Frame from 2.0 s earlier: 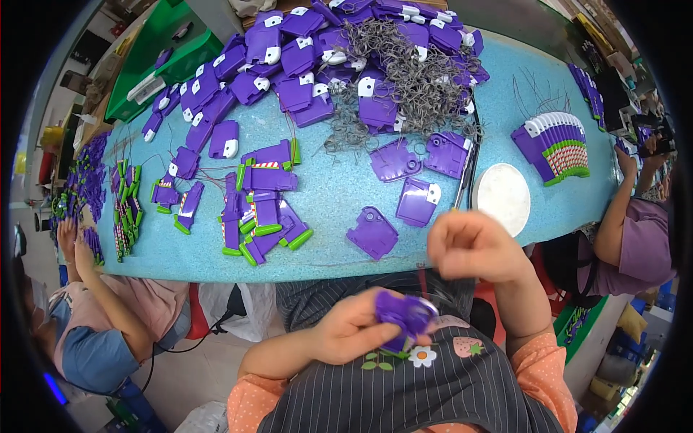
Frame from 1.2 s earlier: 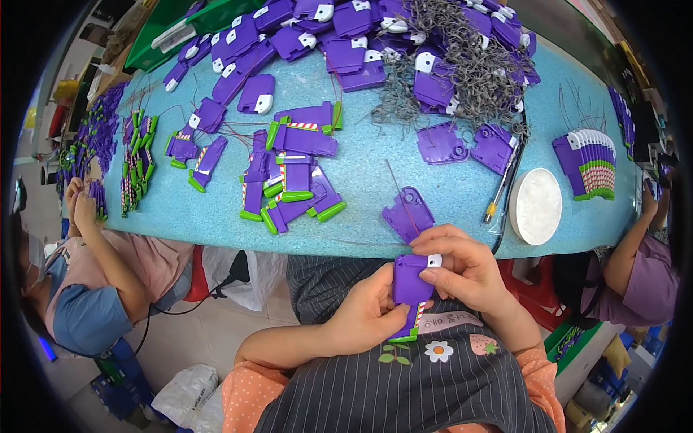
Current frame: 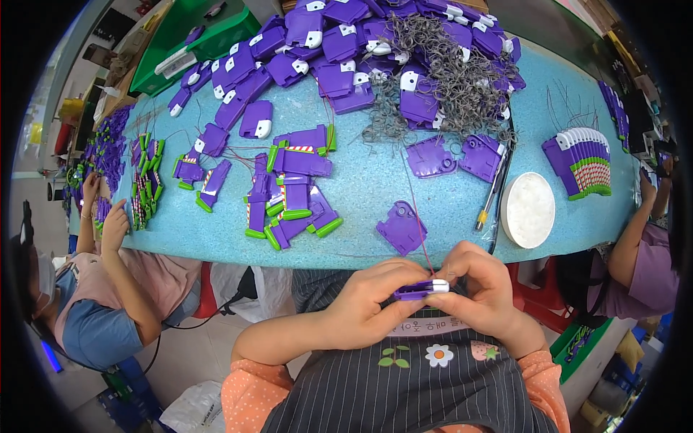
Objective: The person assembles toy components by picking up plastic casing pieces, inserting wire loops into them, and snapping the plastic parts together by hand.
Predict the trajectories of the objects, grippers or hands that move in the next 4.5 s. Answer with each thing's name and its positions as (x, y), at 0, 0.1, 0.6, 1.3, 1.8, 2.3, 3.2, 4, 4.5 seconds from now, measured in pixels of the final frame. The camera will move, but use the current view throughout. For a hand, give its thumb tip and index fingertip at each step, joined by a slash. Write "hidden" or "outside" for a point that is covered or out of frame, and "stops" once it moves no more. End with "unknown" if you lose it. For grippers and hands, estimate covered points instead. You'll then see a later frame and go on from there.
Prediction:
purple toy wing assembly with green tip: (417, 292) (417, 290) (408, 278) (468, 293) (555, 155) (558, 168) stops
purple casing cover with white corner: (419, 291) (415, 287) (405, 272) (472, 290) (554, 148) (553, 156) stops
purple casing base half: (256, 120) (256, 120) (256, 120) (256, 120) (239, 111) (416, 315) (303, 227) (363, 257) (398, 261)
purple casing cover with white corner: (256, 118) (256, 118) (256, 118) (256, 118) (239, 109) (416, 316) (438, 202) stops
green-tipped striped wing piece with wire: (301, 163) (301, 163) (301, 163) (301, 163) (301, 163) (301, 163) (290, 162) (359, 288) (391, 295)
left hand: (419, 299)/(423, 284) (412, 293)/(415, 274) (404, 281)/(402, 264) (386, 270)/(374, 216) (229, 118)/(227, 115) (416, 297)/(426, 234) (294, 223)/(305, 207) (369, 260)/(375, 241) (396, 273)/(405, 259)
right hand: (429, 305)/(439, 282) (434, 304)/(442, 265) (420, 297)/(423, 286) (485, 293)/(492, 282) (558, 144)/(567, 140) (422, 326)/(406, 271) (349, 174)/(324, 144) (377, 281)/(385, 250) (448, 224)/(434, 204)

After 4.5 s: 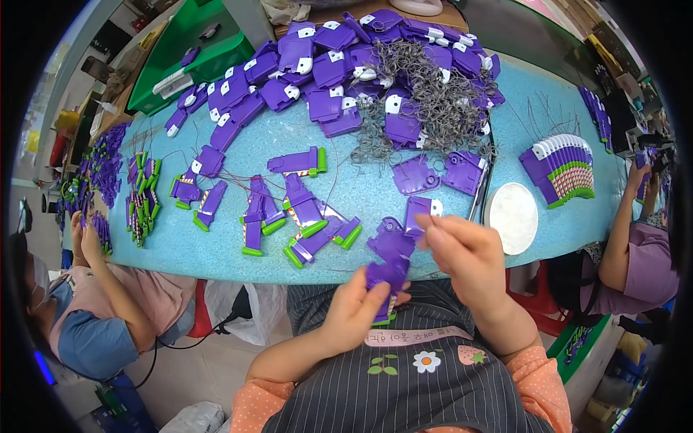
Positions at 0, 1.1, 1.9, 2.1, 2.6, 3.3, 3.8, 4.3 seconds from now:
purple casing base half: (388, 273) (414, 294) (372, 273) (372, 270) (373, 296) (383, 229) (392, 236) (407, 249)
green-tipped striped wing piece with wire: (383, 305) hidden (386, 304) (379, 302) (376, 330) (400, 270) (404, 282) (416, 279)
metal wire loop spring: hidden hidden hidden hidden (399, 153) (424, 236) (425, 239) (430, 250)
left hand: (387, 285)/(395, 272) (399, 305)/(406, 278) (380, 287)/(375, 265) (376, 289)/(381, 265) (373, 307)/(383, 285) (389, 246)/(390, 217) (386, 251)/(391, 221) (392, 263)/(404, 235)
right hand: (433, 236)/(420, 218) (413, 254)/(416, 256) (398, 277)/(388, 260) (404, 269)/(406, 272) (398, 153)/(409, 151) (437, 246)/(445, 242) (439, 264)/(443, 254) (441, 274)/(447, 267)

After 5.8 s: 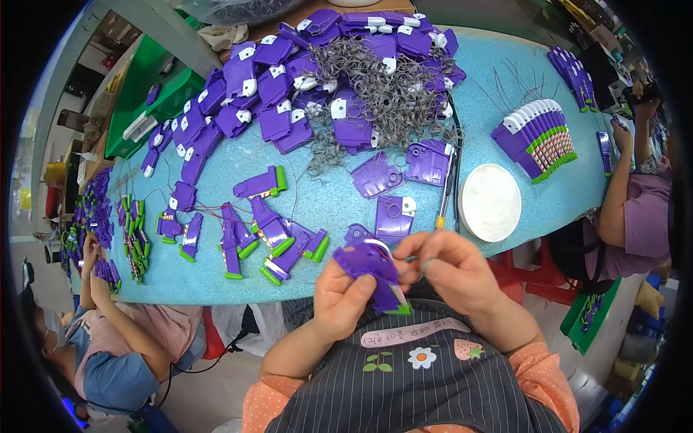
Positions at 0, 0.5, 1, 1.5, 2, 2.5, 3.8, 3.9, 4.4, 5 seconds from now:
purple casing base half: (365, 263) (347, 282) (366, 291) (383, 280) (402, 304) (351, 320) (381, 301) (378, 302) (386, 303) (386, 311)
purple casing cover with white corner: (394, 218) (394, 218) (394, 218) (394, 218) (394, 218) (394, 217) (388, 299) (385, 297) (392, 298) (390, 314)
green-tipped striped wing piece with wire: (389, 297) (366, 316) (382, 324) (393, 317) (393, 335) (367, 346) (384, 339) (382, 342) (385, 344) (383, 338)
metal wire loop spring: (420, 265) (528, 202) (507, 189) (421, 271) (412, 298) (358, 317) hidden hidden hidden hidden
left hand: (364, 281)/(377, 251) (349, 300)/(355, 273) (365, 308)/(372, 277) (384, 303)/(392, 266) (392, 321)/(406, 296) (351, 338)/(362, 311) (387, 328)/(389, 288) (385, 313)/(387, 289) (380, 312)/(389, 290) (382, 328)/(383, 304)
right hand: (432, 264)/(427, 263) (539, 206)/(546, 214) (514, 195)/(528, 201) (432, 274)/(433, 268) (428, 299)/(437, 276) (400, 223)/(411, 212) (390, 297)/(375, 278) (391, 295)/(379, 276) (398, 295)/(402, 250) (400, 318)/(412, 301)

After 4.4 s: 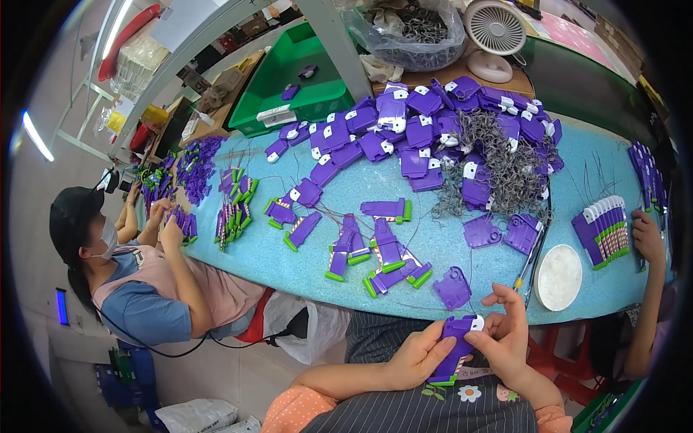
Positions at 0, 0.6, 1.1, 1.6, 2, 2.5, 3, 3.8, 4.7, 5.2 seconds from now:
purple casing base half: (459, 334) (458, 341) (457, 346) (459, 341) (463, 345) (450, 299) (454, 316) (596, 219) (588, 221) (588, 221)
purple casing cover with white corner: (462, 333) (459, 344) (458, 350) (460, 344) (464, 349) (451, 301) (455, 318) (596, 219) (588, 221) (588, 221)
green-tipped striped wing piece with wire: (445, 369) (447, 364) (449, 371) (446, 367) (456, 364) (472, 323) (469, 329) (597, 246) stops
purple casing base half: (415, 162) (415, 162) (415, 162) (415, 162) (415, 162) (415, 162) (415, 162) (411, 161) (476, 300) (397, 277)
purple casing cover with white corner: (415, 160) (415, 160) (415, 160) (415, 160) (415, 160) (415, 160) (415, 160) (412, 159) (482, 300) (504, 284)
left hand: (453, 340)/(464, 325) (450, 354)/(458, 334) (455, 350)/(459, 345) (452, 348)/(456, 340) (453, 356)/(460, 339) (445, 310)/(449, 286) (457, 322)/(454, 308) (421, 168)/(399, 160) (463, 338)/(473, 295) (392, 275)/(400, 267)
right hand: (471, 331)/(487, 295) (469, 348)/(482, 337) (470, 352)/(471, 333) (469, 340)/(481, 317) (473, 352)/(486, 343) (473, 346)/(483, 319) (464, 332)/(466, 324) (603, 228)/(607, 216) (466, 326)/(487, 269) (496, 306)/(520, 256)

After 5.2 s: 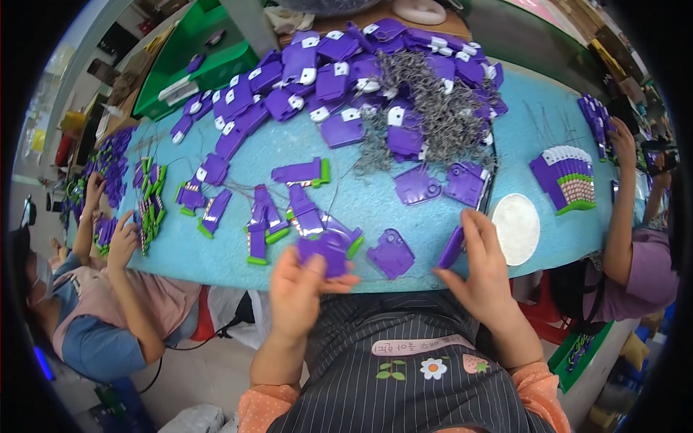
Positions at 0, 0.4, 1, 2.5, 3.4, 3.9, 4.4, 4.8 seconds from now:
purple casing base half: (323, 255) (313, 230) (290, 245) (377, 288) (386, 293) (401, 310) (379, 286) (379, 280)
purple casing cover with white corner: (450, 248) (438, 237) stops
green-tipped striped wing piece with wire: (304, 213) (304, 213) (339, 219) (388, 323) (391, 326) (394, 323) (396, 320) (398, 318)
left hand: (316, 254)/(325, 242) (305, 230)/(318, 223) (290, 248)/(300, 237) (376, 302)/(383, 276) (386, 308)/(391, 285) (399, 319)/(402, 295) (376, 297)/(375, 274) (381, 300)/(387, 271)
right hand: (445, 271)/(466, 214) (368, 288)/(372, 231) (374, 242)/(373, 232) (410, 277)/(409, 268) (414, 280)/(418, 275) (406, 286)/(411, 281) (394, 292)/(390, 271) (390, 289)/(389, 276)

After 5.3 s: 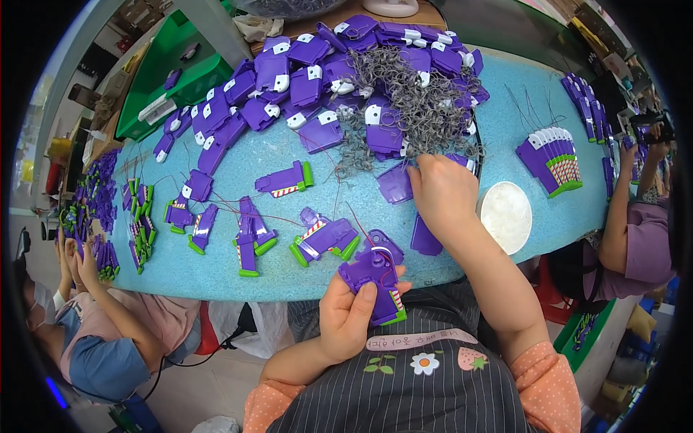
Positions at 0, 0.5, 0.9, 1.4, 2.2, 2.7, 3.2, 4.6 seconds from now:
purple casing base half: (368, 272) (370, 247) (400, 274) (398, 279) (434, 301) (387, 299) (400, 307) (394, 291)
purple casing cover with white corner: (428, 234) (428, 234) (428, 234) (428, 234) (428, 234) (426, 233) (415, 306) (398, 293)
green-tipped striped wing piece with wire: (387, 305) (389, 296) (408, 304) (403, 317) (427, 324) (395, 336) (401, 345) (422, 312)
metal wire loop spring: (410, 161) (405, 263) (437, 281) (524, 225) (448, 295) (396, 286) hidden hidden
plain purple casing half: (396, 183) (394, 197) stops
left hand: (370, 287)/(377, 259) (364, 261)/(379, 240) (399, 289)/(406, 264) (398, 297)/(408, 269) (423, 316)/(436, 294) (388, 316)/(395, 286) (403, 332)/(413, 295) (394, 304)/(396, 278)
right hand: (412, 170)/(424, 173) (427, 269)/(412, 255) (451, 284)/(455, 277) (532, 236)/(536, 235) (467, 291)/(475, 276) (430, 253)/(440, 216) (425, 305)/(413, 285) (425, 324)/(427, 283)

